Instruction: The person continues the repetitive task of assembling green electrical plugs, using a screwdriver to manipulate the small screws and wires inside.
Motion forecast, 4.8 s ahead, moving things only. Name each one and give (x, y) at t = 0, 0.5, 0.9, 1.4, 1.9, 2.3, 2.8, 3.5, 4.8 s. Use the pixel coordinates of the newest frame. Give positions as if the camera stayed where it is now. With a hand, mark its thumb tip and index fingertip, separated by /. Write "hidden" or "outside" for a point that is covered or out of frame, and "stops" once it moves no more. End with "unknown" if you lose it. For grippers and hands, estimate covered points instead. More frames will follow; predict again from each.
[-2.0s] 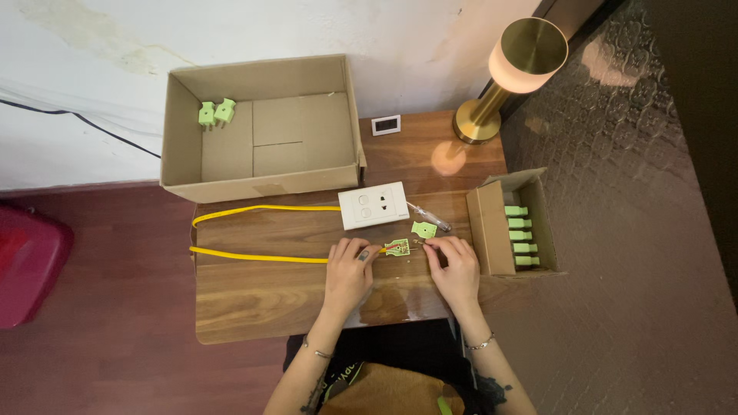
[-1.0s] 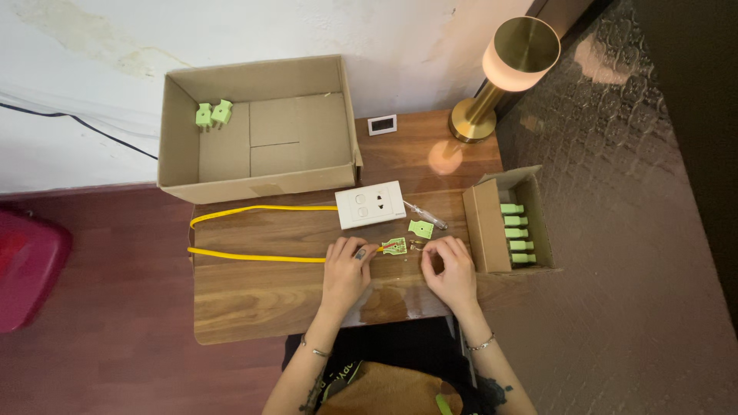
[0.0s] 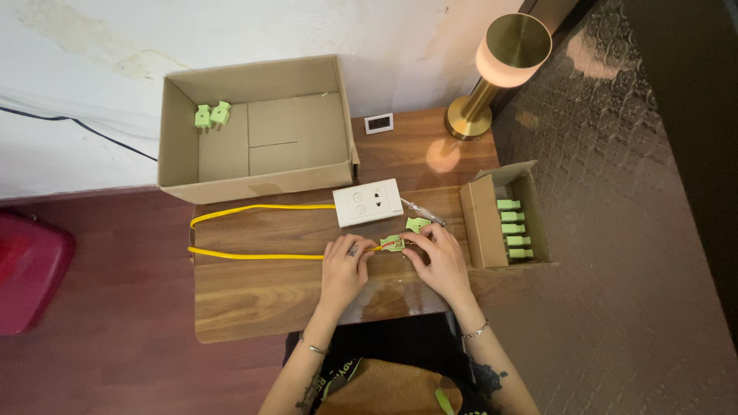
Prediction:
left hand: (369, 249)/(372, 246) (366, 234)/(370, 233) (358, 232)/(363, 231) (357, 233)/(360, 231) (390, 254)/(388, 236) (389, 255)/(388, 239) stops
right hand: (401, 250)/(399, 236) (400, 251)/(399, 237) (400, 251)/(399, 237) (401, 250)/(399, 237) (402, 250)/(401, 239) (413, 248)/(414, 245) (406, 248)/(406, 247) (417, 239)/(418, 239) (409, 237)/(408, 238)

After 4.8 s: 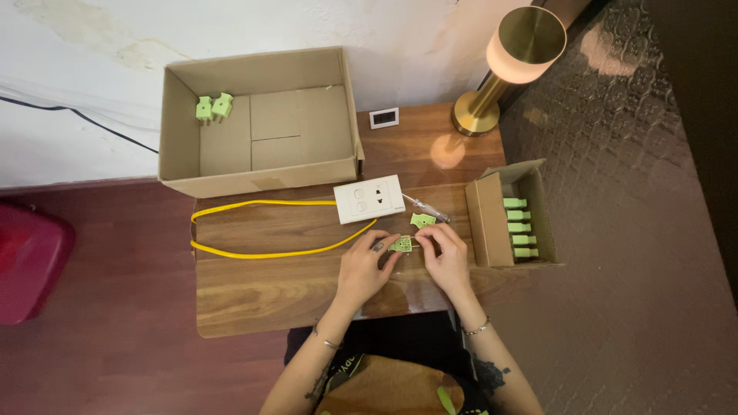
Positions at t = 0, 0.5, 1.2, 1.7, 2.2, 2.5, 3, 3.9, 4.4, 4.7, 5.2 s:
green plug cover: (423, 220) (423, 220) (422, 221) (420, 221) (424, 224) (426, 224) (427, 225) (402, 239) stops
right hand: (414, 234)/(413, 236) (412, 237)/(411, 238) (423, 231)/(421, 221) (422, 232)/(421, 221) (428, 228)/(427, 218) (426, 229)/(428, 217) (420, 235)/(428, 219) (404, 246)/(400, 228) stops

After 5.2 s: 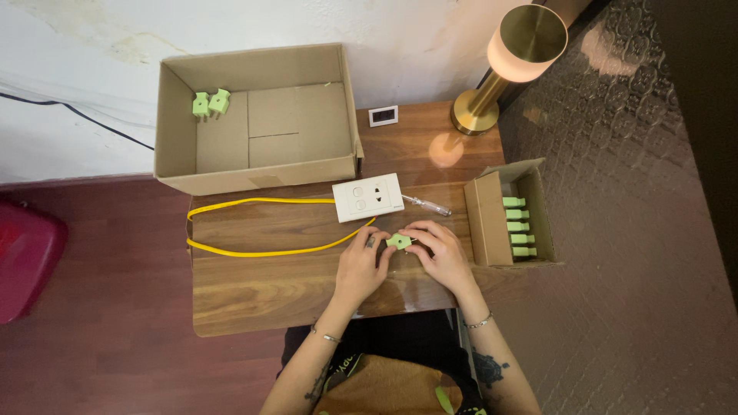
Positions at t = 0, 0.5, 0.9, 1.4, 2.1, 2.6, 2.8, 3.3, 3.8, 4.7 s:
left hand: (390, 248)/(386, 238) (386, 246)/(390, 238) (389, 249)/(391, 242) (400, 256)/(398, 252) (398, 261)/(394, 252) (379, 235)/(392, 226) (380, 236)/(389, 228) (377, 237)/(377, 233) (378, 237)/(375, 234) (396, 243)/(392, 238)

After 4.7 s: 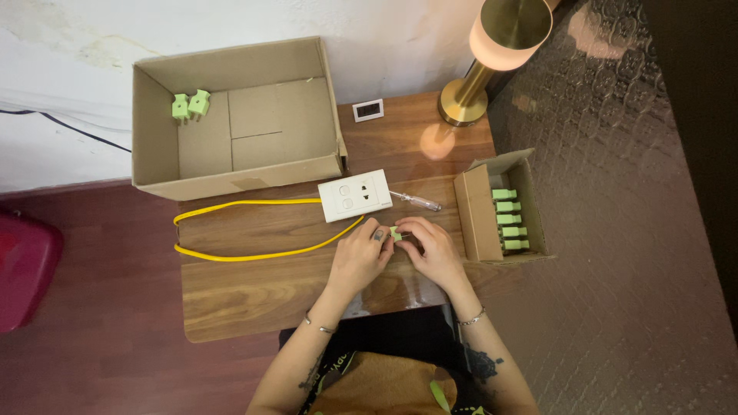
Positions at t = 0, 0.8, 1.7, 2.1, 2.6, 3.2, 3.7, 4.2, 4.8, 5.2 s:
green plug body: (395, 234) (395, 235) (383, 225) (386, 229) (392, 235) (395, 238) (384, 228) stops
green plug cover: (395, 235) (395, 237) (385, 227) (388, 231) (393, 237) (395, 240) (384, 228) stops
clear-handled screwdriver: (416, 201) (416, 201) (416, 201) (416, 201) (416, 201) (416, 201) (414, 201) (416, 213) (420, 256) (417, 253)
right hand: (395, 241)/(394, 229) (394, 241)/(397, 228) (393, 251)/(394, 247) (400, 236)/(395, 235) (396, 239)/(394, 240) (396, 242)/(404, 240) (415, 221)/(419, 201) (417, 228)/(423, 225) (426, 268)/(428, 263) (423, 263)/(424, 259)

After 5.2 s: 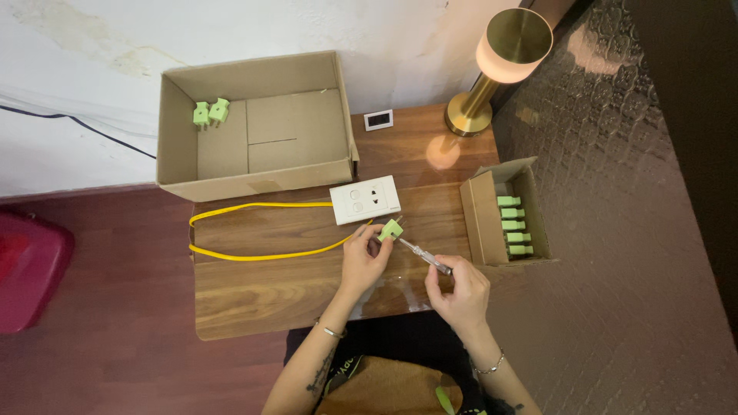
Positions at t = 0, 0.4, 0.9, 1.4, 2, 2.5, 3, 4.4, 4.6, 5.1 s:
right hand: (430, 266)/(432, 262) (429, 264)/(432, 262) (429, 263)/(434, 259) (426, 262)/(432, 259) (433, 250)/(438, 239) (423, 257)/(426, 246) stops

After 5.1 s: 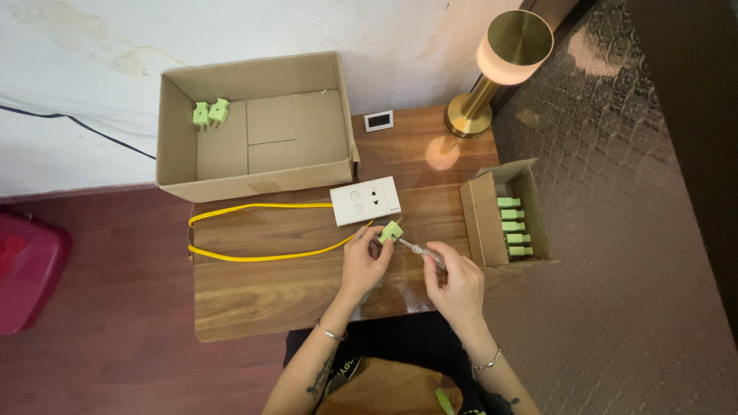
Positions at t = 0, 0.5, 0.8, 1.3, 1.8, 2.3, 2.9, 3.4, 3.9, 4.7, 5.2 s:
green plug body: (391, 232) (390, 232) (389, 232) (390, 232) (390, 232) (389, 233) (388, 232) (388, 233) (386, 230) (392, 240) (498, 189)
green plug cover: (391, 233) (391, 233) (390, 233) (390, 233) (390, 233) (390, 234) (388, 233) (389, 234) (387, 232) (392, 240) (498, 189)
clear-handled screwdriver: (422, 251) (421, 254) (419, 254) (421, 253) (421, 253) (419, 253) (419, 252) (418, 252) (436, 247) (418, 214) (415, 209)
left hand: (385, 242)/(385, 232) (385, 241)/(384, 231) (384, 240)/(383, 231) (385, 240)/(384, 231) (385, 240)/(384, 231) (384, 241)/(385, 231) (381, 240)/(382, 231) (383, 240)/(383, 232) (381, 239)/(380, 231) (387, 245)/(386, 237) (498, 198)/(509, 171)
right hand: (425, 256)/(424, 245) (421, 261)/(422, 257) (418, 256)/(427, 261) (421, 260)/(424, 252) (420, 260)/(421, 254) (416, 258)/(421, 254) (415, 251)/(428, 258) (414, 251)/(426, 259) (434, 248)/(442, 250) (417, 220)/(425, 215) (435, 216)/(446, 208)

